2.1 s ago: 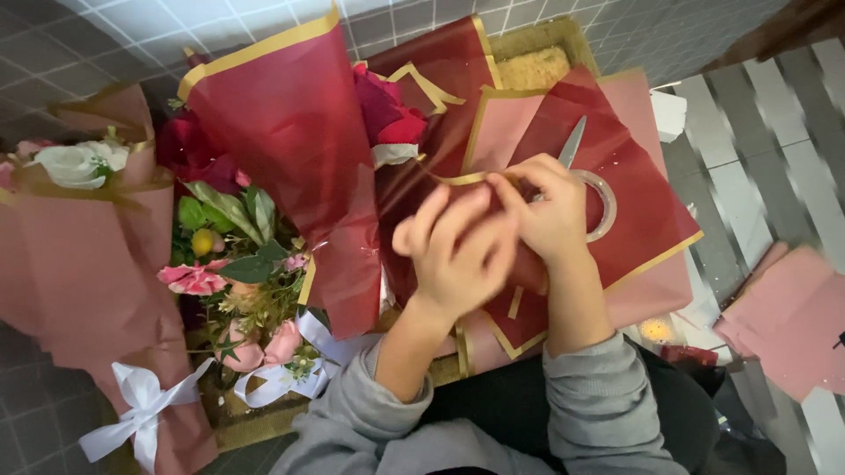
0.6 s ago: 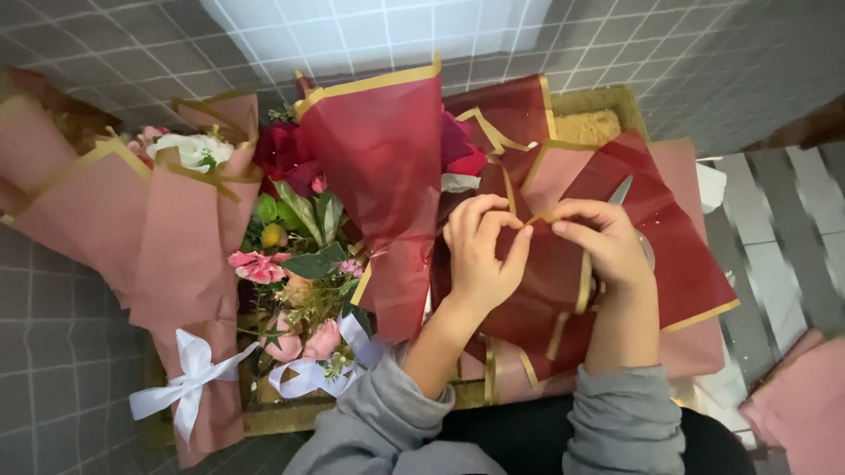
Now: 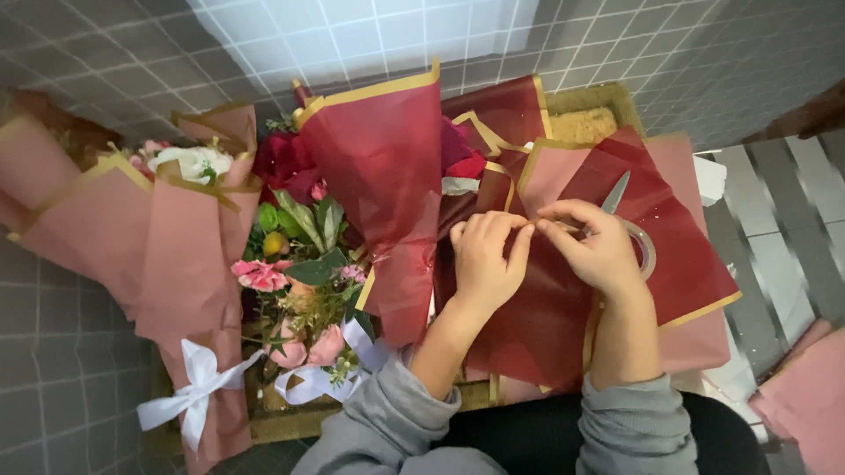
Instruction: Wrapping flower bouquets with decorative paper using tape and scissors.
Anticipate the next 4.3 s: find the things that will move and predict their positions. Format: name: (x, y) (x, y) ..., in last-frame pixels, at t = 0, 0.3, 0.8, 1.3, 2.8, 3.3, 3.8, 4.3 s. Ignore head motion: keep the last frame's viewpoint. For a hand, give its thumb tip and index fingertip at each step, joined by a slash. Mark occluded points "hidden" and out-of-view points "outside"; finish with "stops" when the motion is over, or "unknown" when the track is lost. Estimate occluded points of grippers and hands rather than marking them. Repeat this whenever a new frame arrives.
dark red wrapping paper sheet with gold trim: (539, 293) (547, 298) (555, 282) (560, 286) stops
left hand: (530, 228)/(525, 229) (531, 228)/(530, 223) (507, 223)/(515, 207) (507, 220)/(510, 211) (513, 219)/(512, 212) (516, 220)/(511, 211) (521, 220)/(519, 214) (522, 220)/(519, 218)
right hand: (542, 224)/(539, 211) (541, 217)/(530, 202) (522, 218)/(514, 202) (525, 225)/(519, 212) (540, 219)/(534, 210) (538, 214)/(525, 214) (541, 221)/(538, 215) (536, 217)/(536, 210)

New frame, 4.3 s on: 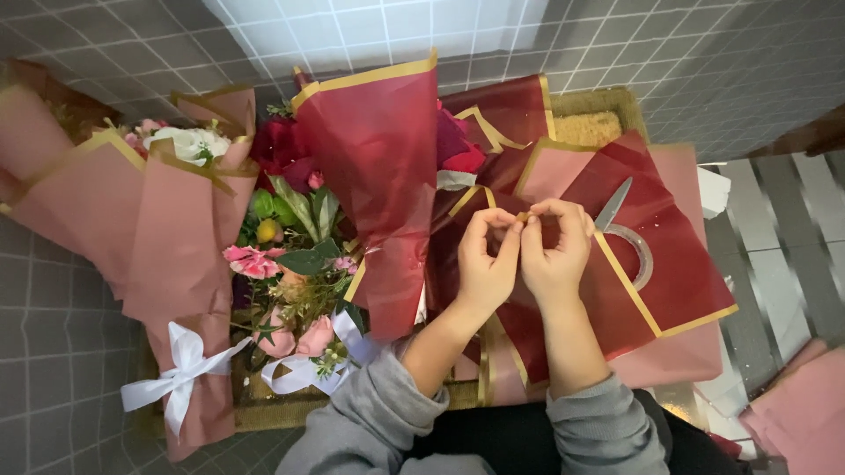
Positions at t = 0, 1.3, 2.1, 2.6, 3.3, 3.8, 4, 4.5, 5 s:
left hand: (519, 223)/(515, 221) (503, 220)/(493, 223) (501, 234)/(489, 238) (498, 226)/(487, 235) (508, 219)/(505, 214) (515, 222)/(504, 226) (512, 224)/(500, 237) (500, 216)/(491, 226) (510, 222)/(497, 235)
right hand: (533, 220)/(533, 213) (526, 218)/(528, 219) (515, 225)/(516, 218) (515, 217)/(516, 212) (532, 222)/(533, 217) (525, 210)/(533, 208) (522, 210)/(533, 210) (521, 213)/(515, 201) (523, 213)/(537, 200)

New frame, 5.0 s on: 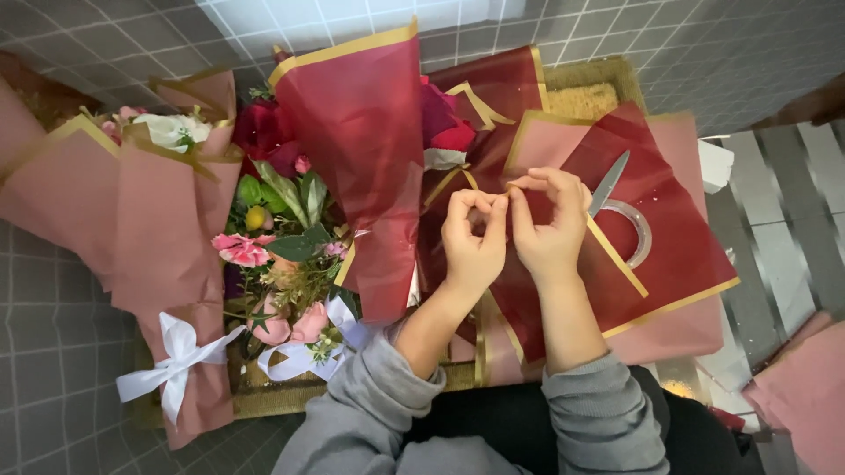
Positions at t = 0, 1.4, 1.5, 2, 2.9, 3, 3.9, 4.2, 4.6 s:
right hand: (513, 188)/(526, 173) (516, 190)/(527, 187) (514, 194)/(523, 192) (515, 192)/(529, 195) (518, 194)/(528, 192) (519, 193)/(528, 190) (546, 181)/(538, 192) (525, 185)/(530, 187) (516, 192)/(516, 180)

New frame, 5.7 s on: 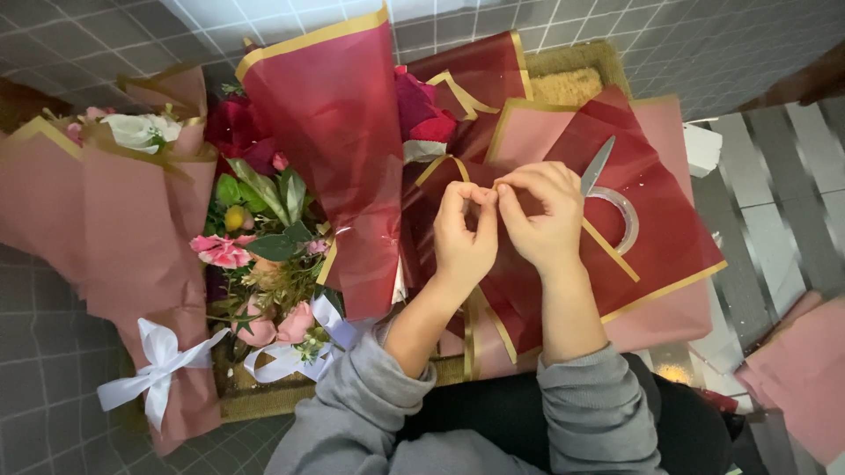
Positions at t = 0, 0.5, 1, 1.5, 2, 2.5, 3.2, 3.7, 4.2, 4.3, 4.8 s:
dark red wrapping paper sheet with gold trim: (528, 259) (527, 260) (531, 260) (531, 260) (530, 260) (530, 258) (529, 260) (532, 261) (566, 210) (572, 206) (547, 209)
left hand: (489, 192)/(482, 205) (492, 193)/(482, 205) (495, 193)/(484, 205) (494, 193)/(484, 204) (494, 193)/(484, 205) (494, 194)/(483, 204) (497, 196)/(487, 205) (495, 197)/(484, 206) (521, 223)/(473, 174) (531, 231)/(507, 184) (516, 227)/(489, 188)
right hand: (503, 185)/(499, 185) (526, 174)/(519, 178) (508, 185)/(502, 187) (514, 182)/(507, 181) (521, 178)/(513, 180) (507, 190)/(497, 191) (516, 183)/(505, 185) (529, 209)/(524, 176) (668, 158)/(675, 155) (676, 158)/(684, 156) (608, 167)/(666, 137)

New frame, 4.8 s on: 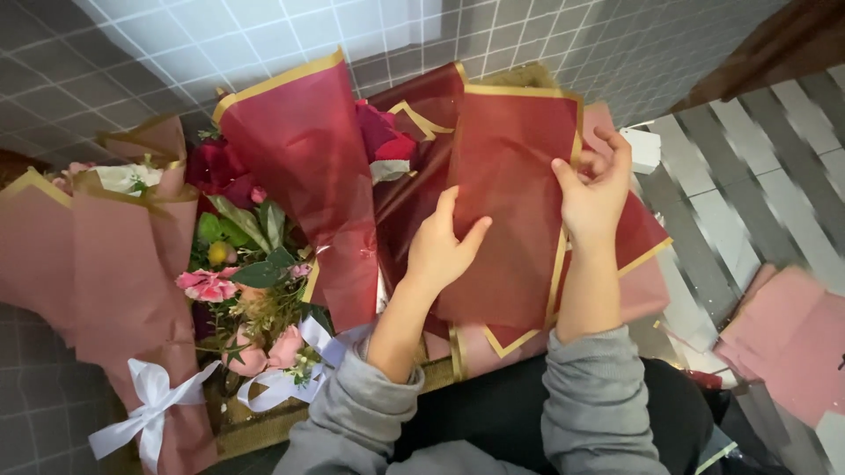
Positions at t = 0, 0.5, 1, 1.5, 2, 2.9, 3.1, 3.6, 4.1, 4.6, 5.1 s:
dark red wrapping paper sheet with gold trim: (512, 205) (499, 213) (499, 211) (513, 203) (503, 154) (502, 191) (489, 200) (494, 216) (494, 223) (497, 251) (497, 251)
roll of clear tape: (564, 213) (564, 213) (564, 213) (564, 213) (564, 213) (564, 213) (564, 213) (558, 211) (618, 166) (515, 185) (463, 183)
left hand: (486, 222)/(458, 192) (479, 237)/(460, 190) (505, 232)/(491, 194) (514, 235)/(483, 193) (488, 211)/(463, 175) (488, 205)/(477, 185) (484, 202)/(465, 185) (486, 213)/(466, 191) (487, 217)/(471, 185) (521, 230)/(466, 160) (484, 208)/(427, 166)
right hand: (559, 162)/(602, 130) (526, 189)/(530, 173) (503, 212)/(504, 186) (511, 186)/(534, 155) (549, 160)/(571, 138) (494, 203)/(518, 158) (563, 184)/(586, 147) (569, 203)/(578, 183) (664, 176)/(658, 164) (559, 208)/(550, 185) (495, 199)/(473, 192)

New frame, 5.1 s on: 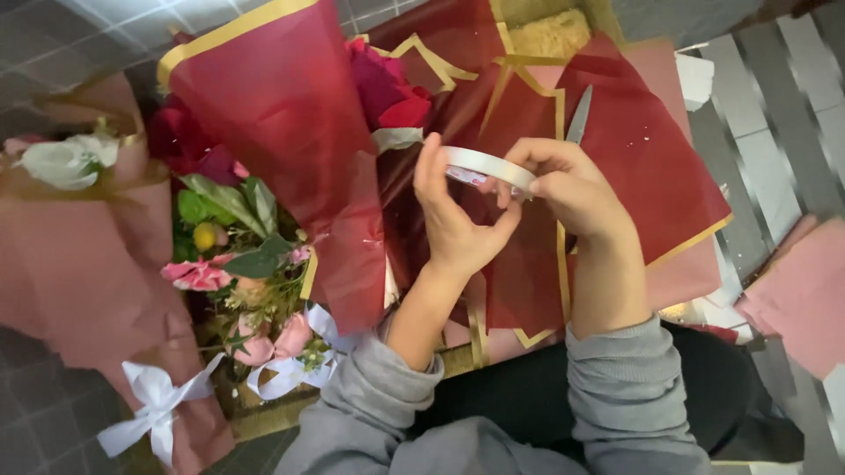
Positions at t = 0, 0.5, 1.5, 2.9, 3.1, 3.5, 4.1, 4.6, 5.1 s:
roll of clear tape: (486, 172) (470, 191) (477, 187) (465, 180) (472, 188) (468, 186) (454, 198) (365, 213) (346, 229)
left hand: (508, 193)/(439, 149) (522, 220)/(407, 163) (520, 219)/(422, 152) (518, 219)/(418, 150) (522, 221)/(420, 151) (529, 214)/(408, 139) (515, 220)/(417, 144) (424, 229)/(323, 166) (417, 251)/(297, 177)
right hand: (526, 193)/(497, 181) (516, 217)/(476, 199) (512, 196)/(483, 173) (493, 212)/(461, 210) (499, 215)/(466, 212) (484, 191)/(462, 188) (485, 174)/(473, 195) (391, 191)/(375, 209) (403, 229)/(354, 223)

